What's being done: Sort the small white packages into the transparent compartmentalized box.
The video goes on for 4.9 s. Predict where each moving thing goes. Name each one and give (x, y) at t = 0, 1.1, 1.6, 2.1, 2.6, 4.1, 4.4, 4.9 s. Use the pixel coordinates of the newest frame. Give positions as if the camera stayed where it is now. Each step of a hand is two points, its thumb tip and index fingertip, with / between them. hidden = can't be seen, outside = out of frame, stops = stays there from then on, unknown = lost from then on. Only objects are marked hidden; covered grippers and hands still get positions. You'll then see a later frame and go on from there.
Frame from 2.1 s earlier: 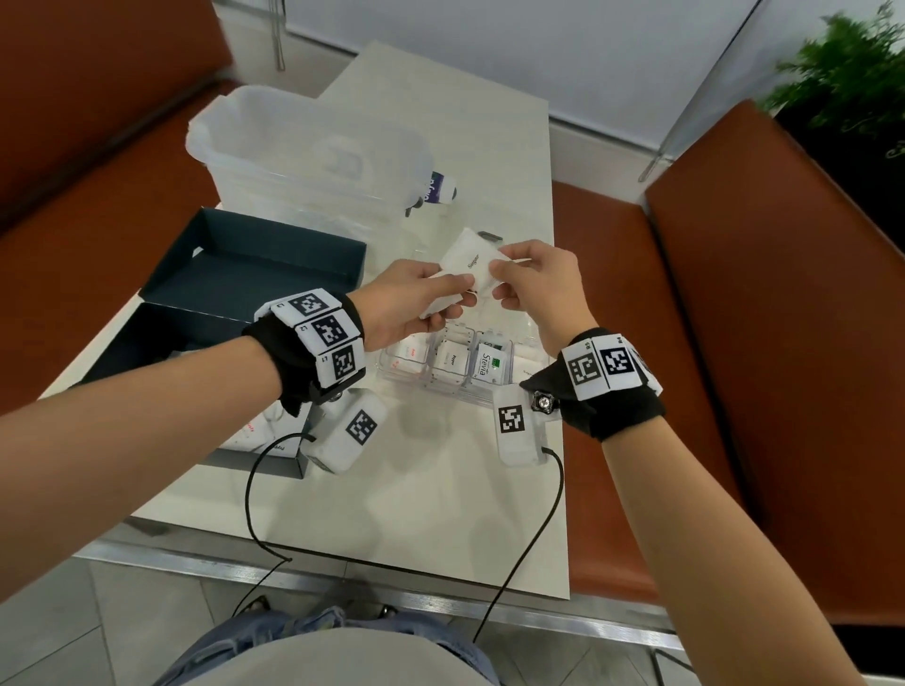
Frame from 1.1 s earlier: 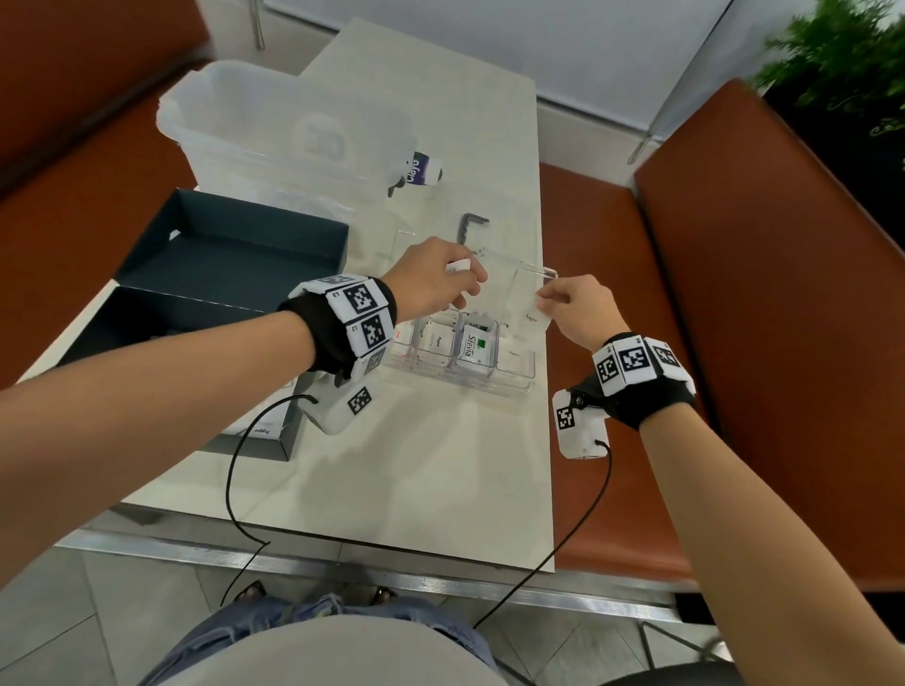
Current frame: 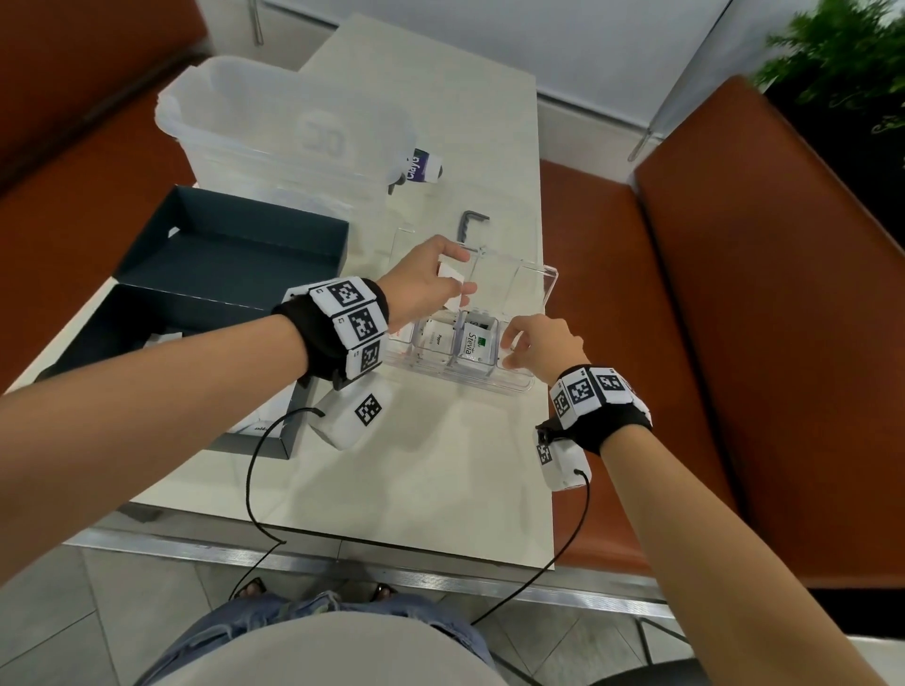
white packet with red print: (451, 273) (410, 300) (387, 323) (386, 325) hidden hidden hidden hidden
left hand: (457, 288)/(466, 263) (379, 243)/(384, 237) (323, 239)/(338, 240) (284, 232)/(297, 228) (127, 304)/(107, 271) (99, 339)/(105, 323) stops
right hand: (506, 360)/(504, 347) (425, 283)/(416, 279) (402, 317)/(393, 314) (392, 288)/(384, 296) (195, 349)/(191, 335) (122, 410)/(149, 387) (117, 406)/(126, 394) (117, 399)/(133, 378)

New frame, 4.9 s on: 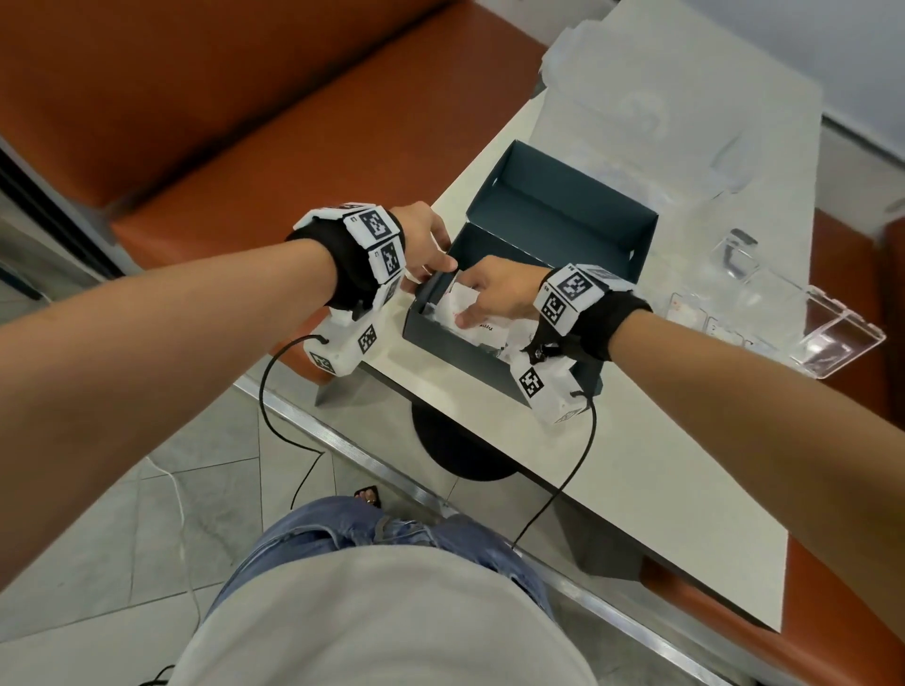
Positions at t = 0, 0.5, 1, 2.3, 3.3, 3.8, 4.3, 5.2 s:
bunch of small white packets: (461, 301) (596, 232) (741, 281) (669, 268) (718, 228) (730, 203) (714, 232) (764, 284)
white packet with black print: hidden hidden hidden hidden hidden (783, 243) (809, 260) (811, 315)
left hand: (454, 267)/(449, 255) (587, 146)/(561, 171) (750, 278)/(778, 269) (707, 264)/(699, 261) (762, 243)/(743, 239) (742, 224)/(759, 189) (766, 232)/(750, 249) (786, 303)/(775, 310)
right hand: (455, 322)/(455, 306) (609, 225)/(588, 212) (761, 278)/(769, 260) (720, 320)/(704, 327) (767, 238)/(759, 233) (761, 247)/(761, 249) (779, 267)/(778, 258) (798, 296)/(797, 288)

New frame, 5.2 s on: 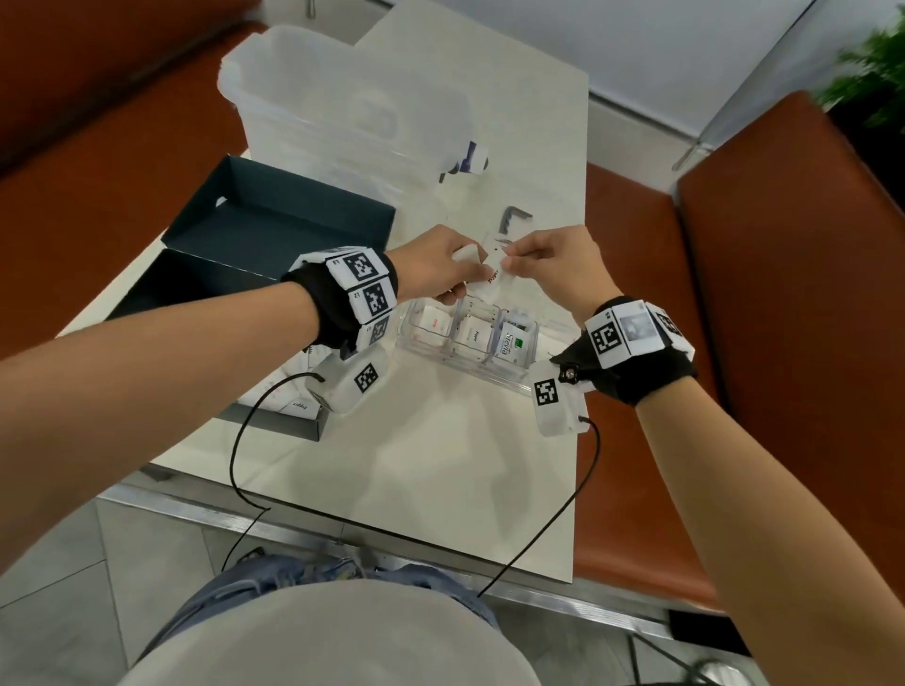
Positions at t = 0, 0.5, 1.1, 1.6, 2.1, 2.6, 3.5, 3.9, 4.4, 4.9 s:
bunch of small white packets: (465, 255) (433, 250) (422, 254) (435, 247) (444, 252) (445, 266) (425, 264) (438, 297) (426, 320) (423, 326)
white packet with black print: (493, 276) (476, 330) (469, 332) (469, 332) (469, 332) (469, 332) (469, 332) (469, 332) hidden hidden
left hand: (489, 269)/(482, 277) (456, 258)/(458, 263) (425, 201)/(450, 241) (447, 258)/(455, 228) (440, 251)/(460, 244) (441, 252)/(459, 259) (435, 208)/(457, 248) (410, 209)/(425, 247) (386, 226)/(397, 244) (372, 218)/(388, 235)
right hand: (501, 260)/(503, 252) (485, 317)/(481, 310) (480, 293)/(471, 289) (460, 252)/(463, 251) (494, 247)/(486, 238) (474, 249)/(470, 250) (430, 237)/(434, 240) (444, 278)/(445, 270) (445, 308)/(436, 303) (436, 321)/(432, 316)

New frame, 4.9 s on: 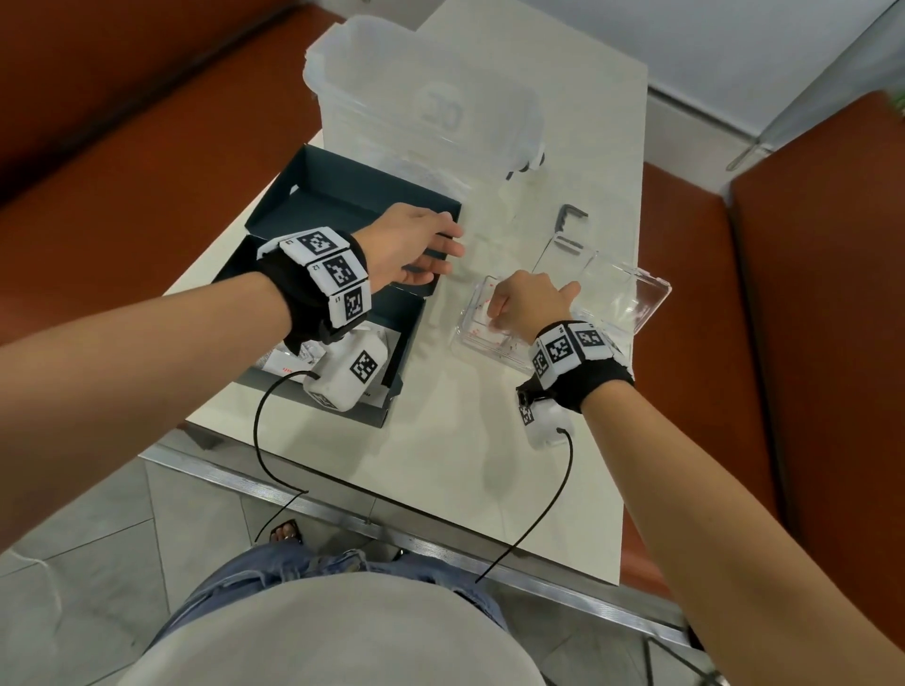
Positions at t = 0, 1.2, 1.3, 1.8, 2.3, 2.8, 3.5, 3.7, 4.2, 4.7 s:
bunch of small white packets: hidden hidden hidden hidden (257, 339) (327, 273) (421, 227) (445, 240) (475, 260) (535, 267)
white Stevia packet with green logo: hidden hidden hidden hidden hidden hidden (420, 181) (461, 195) (538, 249) (612, 283)
left hand: (449, 216)/(461, 233) (232, 289)/(229, 279) (232, 289)/(229, 279) (229, 295)/(222, 281) (232, 294)/(223, 282) (237, 263)/(220, 247) (445, 205)/(470, 214) (471, 222)/(489, 225) (519, 225)/(515, 252) (574, 269)/(567, 278)
right hand: (498, 319)/(493, 313) (316, 369)/(297, 314) (312, 362)/(296, 306) (271, 366)/(270, 320) (262, 362)/(266, 347) (318, 266)/(318, 253) (441, 226)/(434, 200) (482, 209)/(478, 197) (546, 241)/(549, 226) (625, 278)/(625, 267)

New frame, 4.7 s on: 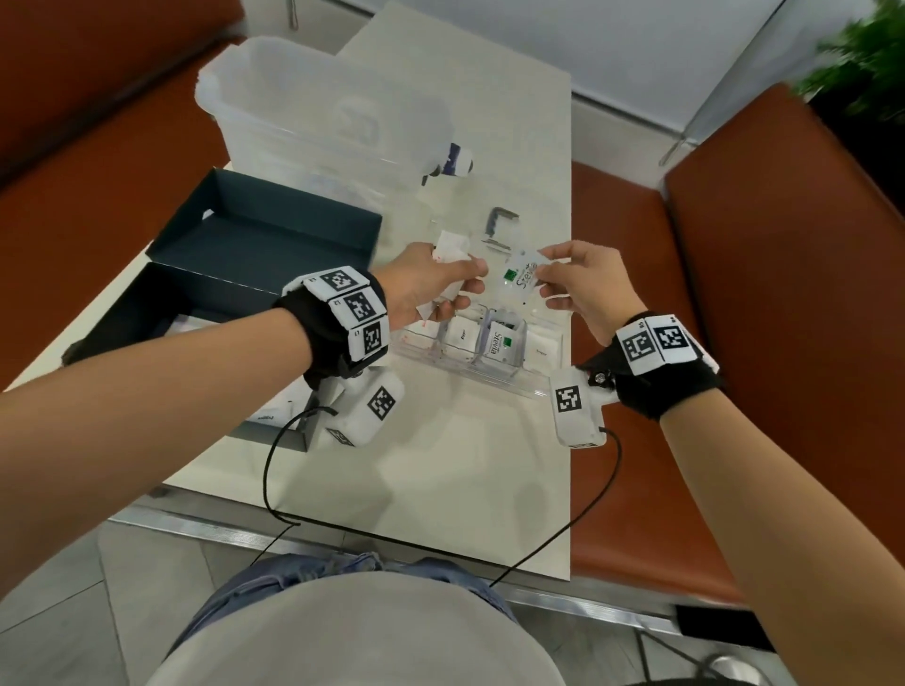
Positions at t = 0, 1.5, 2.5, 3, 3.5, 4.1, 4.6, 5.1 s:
bunch of small white packets: (447, 266) (425, 275) (385, 228) (403, 233) (388, 227) (371, 232) (377, 250) (400, 242)
white Stevia packet with green logo: (520, 274) (496, 339) stops
white packet with red print: hidden (444, 266) (426, 267) (424, 281) (421, 304) (409, 313) (415, 323) (415, 323)
white packet with red print: hidden hidden hidden hidden hidden hidden (388, 239) (447, 241)
left hand: (483, 264)/(481, 274) (438, 258)/(463, 265) (418, 261)/(408, 257) (432, 264)/(423, 264) (409, 254)/(402, 257) (394, 208)/(392, 251) (369, 168)/(415, 255) (406, 257)/(423, 248)
right hand: (538, 269)/(537, 259) (443, 264)/(453, 257) (448, 261)/(455, 255) (434, 257)/(442, 249) (434, 289)/(436, 282) (423, 317)/(425, 307) (422, 208)/(420, 214) (465, 223)/(462, 220)

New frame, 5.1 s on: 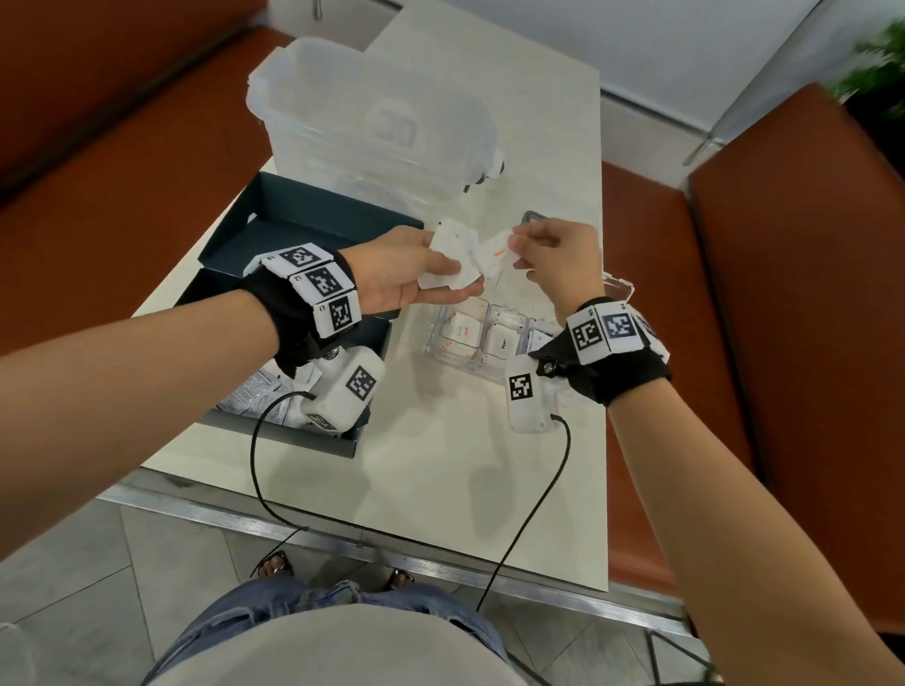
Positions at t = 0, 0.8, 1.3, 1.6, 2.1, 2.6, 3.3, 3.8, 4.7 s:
bunch of small white packets: (451, 255) (455, 253) (455, 257) (474, 244) (477, 252) (465, 273) (455, 269) (410, 245) (420, 252)
white packet with red print: (496, 253) (483, 285) (503, 264) (497, 273) (495, 281) (495, 282) (483, 277) (471, 316) (453, 327)
left hand: (458, 270)/(473, 260) (477, 277)/(476, 265) (455, 261)/(467, 254) (491, 259)/(497, 253) (502, 259)/(506, 273) (499, 260)/(505, 284) (490, 254)/(500, 274) (439, 239)/(434, 247) (436, 220)/(441, 247)
right hand: (516, 236)/(512, 232) (482, 258)/(494, 246) (521, 250)/(521, 245) (514, 266)/(519, 254) (508, 269)/(513, 253) (503, 277)/(513, 272) (500, 268)/(496, 261) (481, 297)/(478, 289) (462, 335)/(461, 326)

